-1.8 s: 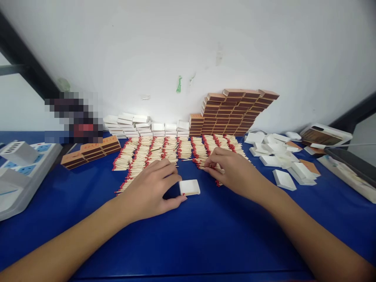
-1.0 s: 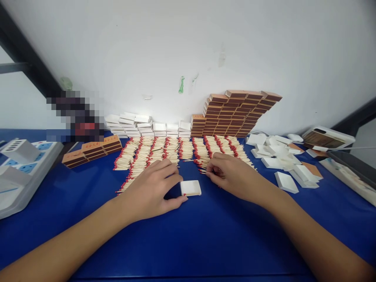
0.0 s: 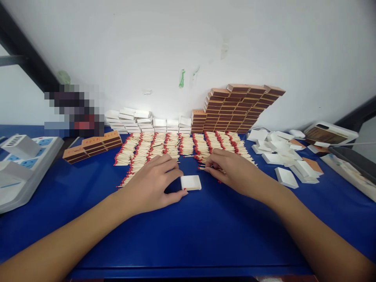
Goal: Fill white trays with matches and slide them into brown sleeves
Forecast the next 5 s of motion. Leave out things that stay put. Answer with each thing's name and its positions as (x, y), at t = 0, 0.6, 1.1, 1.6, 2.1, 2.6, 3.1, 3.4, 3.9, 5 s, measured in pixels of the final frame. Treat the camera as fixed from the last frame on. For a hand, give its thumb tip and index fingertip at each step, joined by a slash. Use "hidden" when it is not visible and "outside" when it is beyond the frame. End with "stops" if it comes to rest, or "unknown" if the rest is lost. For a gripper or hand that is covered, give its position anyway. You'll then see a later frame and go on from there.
red-tipped match: (203, 168) (191, 186) (191, 186) (191, 186) (191, 186) hidden hidden hidden hidden hidden
red-tipped match: hidden hidden hidden (204, 166) (197, 170) (191, 183) (190, 180) (190, 180) (190, 180) hidden
red-tipped match: hidden hidden hidden hidden hidden hidden hidden hidden (203, 168) (189, 179)
right hand: (207, 168)/(209, 172) (202, 172)/(201, 176) (209, 164)/(211, 168) (208, 165)/(209, 169) (203, 170)/(205, 174) (197, 182)/(197, 184) (195, 178)/(196, 180) (210, 165)/(208, 168) (207, 166)/(209, 168) (195, 176)/(196, 181)

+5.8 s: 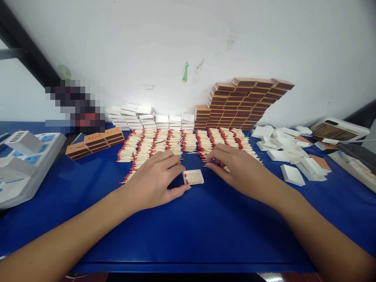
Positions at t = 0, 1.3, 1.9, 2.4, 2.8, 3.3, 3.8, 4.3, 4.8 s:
red-tipped match: hidden (206, 165) (192, 176) hidden hidden hidden hidden hidden hidden
red-tipped match: hidden hidden hidden hidden (207, 161) (207, 162) (206, 162) (198, 167) hidden
right hand: (209, 164)/(209, 167) (210, 163)/(211, 167) (198, 175)/(197, 179) (212, 160)/(212, 164) (211, 160)/(210, 162) (211, 160)/(209, 163) (211, 160)/(210, 164) (203, 165)/(203, 167) (209, 160)/(207, 162)

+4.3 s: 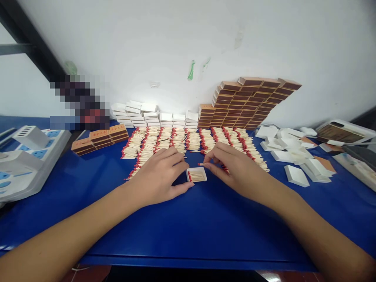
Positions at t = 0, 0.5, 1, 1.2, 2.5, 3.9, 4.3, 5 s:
red-tipped match: hidden hidden (209, 159) (211, 160) (194, 173) hidden hidden hidden
red-tipped match: hidden hidden hidden hidden hidden (210, 158) (199, 166) hidden
right hand: (206, 163)/(206, 165) (213, 158)/(210, 160) (214, 158)/(216, 161) (215, 158)/(218, 163) (197, 170)/(198, 177) (212, 156)/(214, 161) (203, 164)/(204, 167) (215, 157)/(220, 161)

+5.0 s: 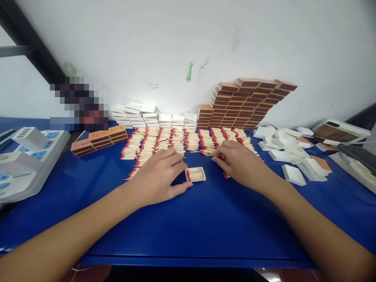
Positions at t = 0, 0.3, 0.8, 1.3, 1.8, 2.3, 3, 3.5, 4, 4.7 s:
red-tipped match: hidden hidden (209, 157) (207, 157) (194, 172) (193, 172) hidden hidden hidden hidden
red-tipped match: hidden hidden hidden hidden hidden hidden hidden (208, 156) (208, 156) (194, 175)
right hand: (214, 158)/(219, 161) (215, 156)/(218, 159) (213, 156)/(214, 159) (212, 157)/(213, 161) (200, 169)/(199, 173) (199, 170)/(197, 173) (213, 152)/(212, 156) (212, 155)/(213, 159) (211, 155)/(214, 159) (200, 172)/(201, 178)

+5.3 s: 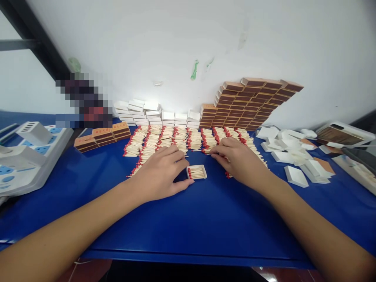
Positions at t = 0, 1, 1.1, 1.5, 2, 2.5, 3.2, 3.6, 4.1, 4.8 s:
red-tipped match: hidden (208, 155) (204, 160) (196, 172) hidden hidden hidden hidden hidden hidden
red-tipped match: hidden hidden hidden hidden hidden hidden (206, 155) (195, 172) hidden hidden
right hand: (214, 154)/(209, 155) (212, 154)/(214, 159) (208, 158)/(209, 162) (200, 169)/(201, 175) (212, 153)/(210, 155) (211, 152)/(209, 154) (209, 154)/(211, 158) (200, 170)/(202, 177) (205, 154)/(196, 150) (200, 155)/(201, 158)

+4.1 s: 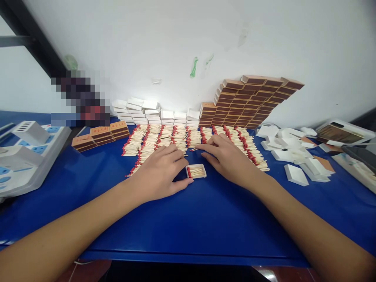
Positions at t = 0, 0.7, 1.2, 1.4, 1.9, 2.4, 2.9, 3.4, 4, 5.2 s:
red-tipped match: hidden (198, 156) (199, 157) (199, 156) (194, 166) hidden hidden hidden hidden hidden
red-tipped match: hidden hidden hidden hidden hidden (212, 160) (211, 158) (207, 160) (195, 170) hidden
right hand: (204, 153)/(195, 150) (200, 155)/(201, 157) (201, 155)/(203, 159) (201, 155)/(205, 159) (197, 164)/(198, 168) (215, 158)/(215, 160) (215, 154)/(215, 157) (210, 156)/(213, 162) (197, 167)/(202, 171) (197, 152)/(199, 156)

